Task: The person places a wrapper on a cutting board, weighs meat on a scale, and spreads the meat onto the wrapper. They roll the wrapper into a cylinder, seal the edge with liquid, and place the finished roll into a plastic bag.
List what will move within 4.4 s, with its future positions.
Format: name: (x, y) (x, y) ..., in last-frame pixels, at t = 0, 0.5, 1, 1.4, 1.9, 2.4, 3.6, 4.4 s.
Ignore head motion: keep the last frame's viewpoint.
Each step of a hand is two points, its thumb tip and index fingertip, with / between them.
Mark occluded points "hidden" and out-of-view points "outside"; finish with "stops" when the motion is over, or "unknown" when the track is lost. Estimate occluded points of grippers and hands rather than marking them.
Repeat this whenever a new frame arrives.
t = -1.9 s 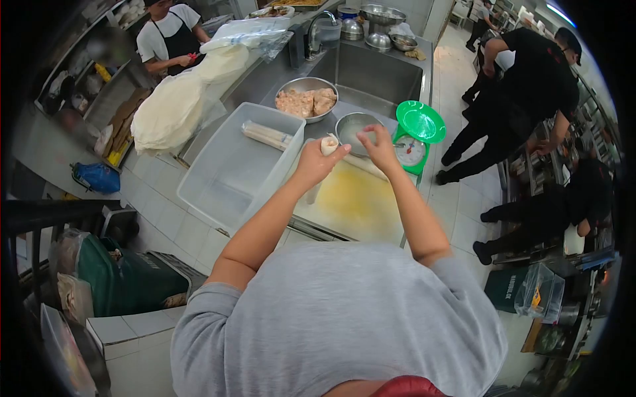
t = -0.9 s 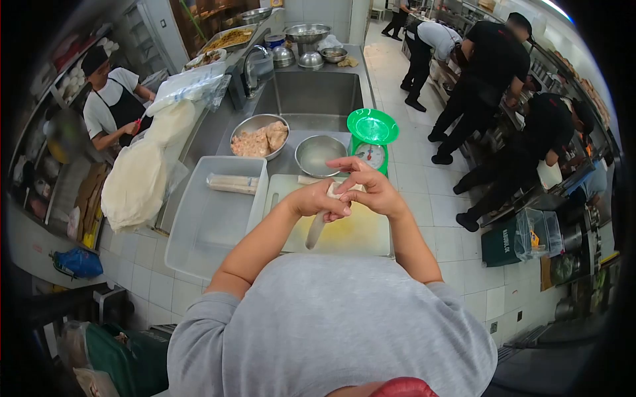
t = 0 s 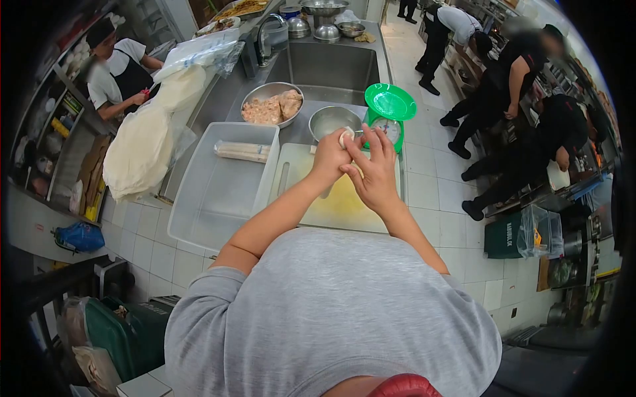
filled spring roll: (336, 161) (331, 186) (335, 196) (325, 199) (312, 173) (326, 178) (335, 151) hidden
left hand: (362, 140)/(353, 145) (363, 166)/(357, 170) (362, 184)/(355, 186) (347, 189)/(339, 193) (327, 173)/(323, 173) (337, 169)/(335, 167) (344, 152)/(337, 150) (349, 154)/(340, 157)
right hand: (341, 166)/(346, 142) (373, 165)/(349, 160) (382, 169)/(346, 162) (365, 181)/(337, 177) (313, 179)/(312, 164) (321, 174)/(328, 165) (343, 163)/(338, 147) (337, 168)/(334, 150)

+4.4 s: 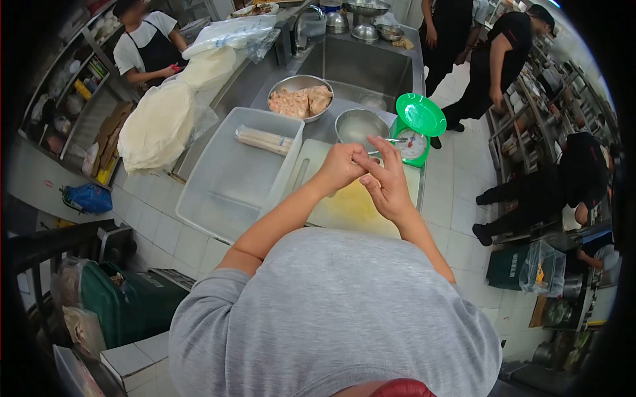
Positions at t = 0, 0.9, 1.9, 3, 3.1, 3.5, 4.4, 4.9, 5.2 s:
filled spring roll: hidden (335, 192) (316, 175) (358, 173) (358, 173) (367, 169) (357, 169) stops
left hand: (373, 165)/(363, 165) (367, 180)/(367, 175) (292, 136)/(306, 146) (323, 135)/(314, 123) (346, 161)/(342, 147) (358, 176)/(360, 166) outside outside outside
right hand: (359, 178)/(359, 159) (344, 188)/(354, 177) (322, 201)/(319, 169) (448, 252)/(446, 249) (438, 265)/(438, 261) (417, 294)/(419, 291) (429, 301)/(430, 300) (437, 277)/(438, 275) (442, 260)/(442, 257)

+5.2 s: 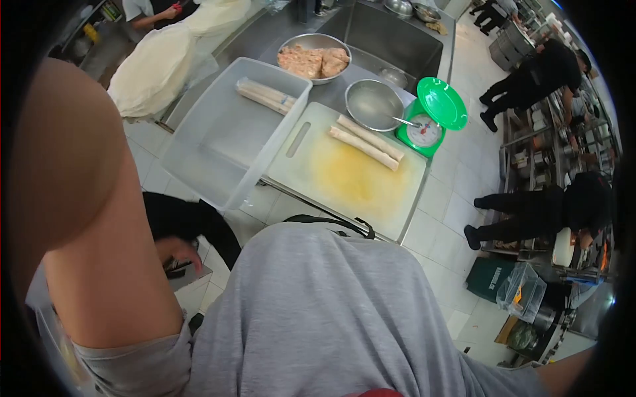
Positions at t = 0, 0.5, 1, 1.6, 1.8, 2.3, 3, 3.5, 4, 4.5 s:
thin round wrapper: hidden hidden hidden (145, 73) (135, 43) outside (220, 9) stops
thin round wrapper: hidden hidden hidden hidden hidden (155, 66) (146, 74) (144, 78) (137, 75) (139, 86)
right hand: (430, 265)/(430, 260) (473, 200)/(471, 179) unknown

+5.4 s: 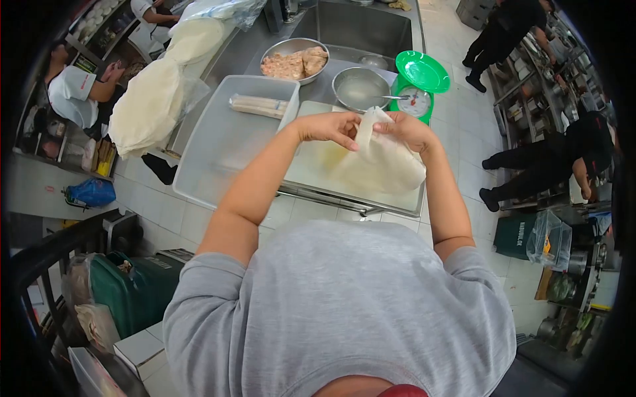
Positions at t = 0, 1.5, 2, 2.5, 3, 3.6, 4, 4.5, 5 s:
thin round wrapper: (386, 157) (353, 133) (221, 34) (185, 39) (195, 41) stops
thin round wrapper: hidden hidden hidden hidden (159, 104) (154, 104) (140, 109) (151, 82) (290, 36)
left hand: (354, 146)/(361, 127) (311, 128)/(324, 108) (192, 22)/(211, 5) (155, 39)/(167, 24) (143, 70)/(139, 65) (127, 88)/(123, 86) (117, 93)/(115, 91) (122, 89)/(130, 85) (145, 95)/(139, 72)
right hand: (373, 129)/(368, 126) (393, 128)/(390, 128) (376, 148)/(375, 150) (379, 154)/(378, 156) (379, 152)/(378, 156) (143, 103)/(142, 87) (132, 90)/(128, 74) (160, 53)/(158, 49) (289, 14)/(280, 10)

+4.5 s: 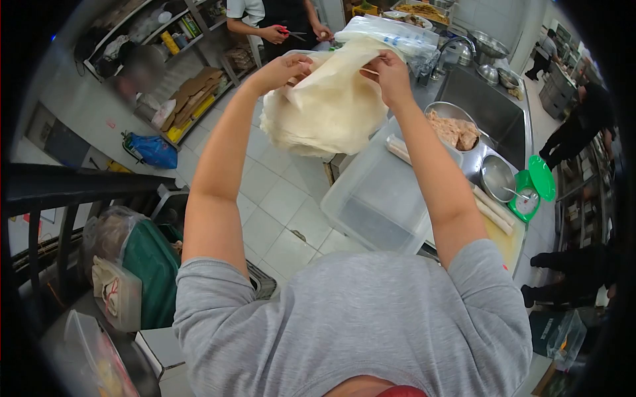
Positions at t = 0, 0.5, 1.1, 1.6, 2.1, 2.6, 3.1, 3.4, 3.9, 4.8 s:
thin round wrapper: (336, 79) (488, 119) (484, 237) (474, 243) (475, 242) (487, 232) (482, 220) (496, 216) (370, 93) (353, 108)
thin round wrapper: hidden hidden hidden hidden hidden (484, 248) (479, 242) (476, 241) (501, 262) (476, 245)
left hand: (310, 66)/(312, 67) (348, 93)/(339, 60) (500, 209)/(494, 199) (496, 242)/(489, 234) (497, 251)/(492, 249) (485, 214)/(484, 218) (476, 181)/(475, 183) (483, 166)/(480, 165) (355, 16)/(336, 18) (460, 225)/(453, 216)
right hand: (374, 57)/(371, 52) (510, 110)/(498, 97) (515, 245)/(505, 237) (506, 246)/(500, 245) (504, 247)/(500, 248) (505, 253)/(506, 256) (505, 249)/(510, 243) (494, 246)/(499, 238) (526, 259)/(523, 251) (497, 245)/(504, 235)

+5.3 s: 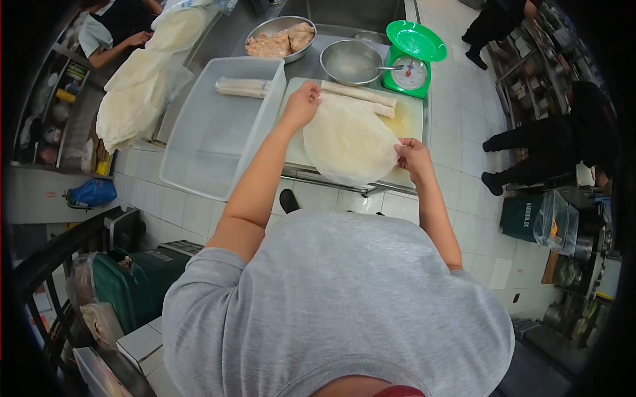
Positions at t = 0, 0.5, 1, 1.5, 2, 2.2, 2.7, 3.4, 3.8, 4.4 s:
thin round wrapper: (350, 140) (360, 141) (349, 145) (355, 109) (361, 135) (350, 149) (343, 148) (343, 144) (350, 150) (350, 152)
left hand: (321, 100)/(318, 92) (360, 176)/(361, 162) (336, 135)/(338, 132) (304, 107)/(291, 101) (324, 121)/(315, 118) (309, 138)/(302, 136) (302, 140)/(295, 130) (305, 130)/(294, 114) (310, 146)/(300, 128) (307, 152)/(297, 135)
right hand: (396, 145)/(398, 142) (402, 146)/(402, 141) (364, 116)/(364, 95) (385, 135)/(385, 130) (392, 150)/(389, 155) (388, 162)/(389, 169) (385, 127)/(393, 126) (387, 137)/(392, 139) (391, 149)/(399, 145) (370, 92)/(380, 91)

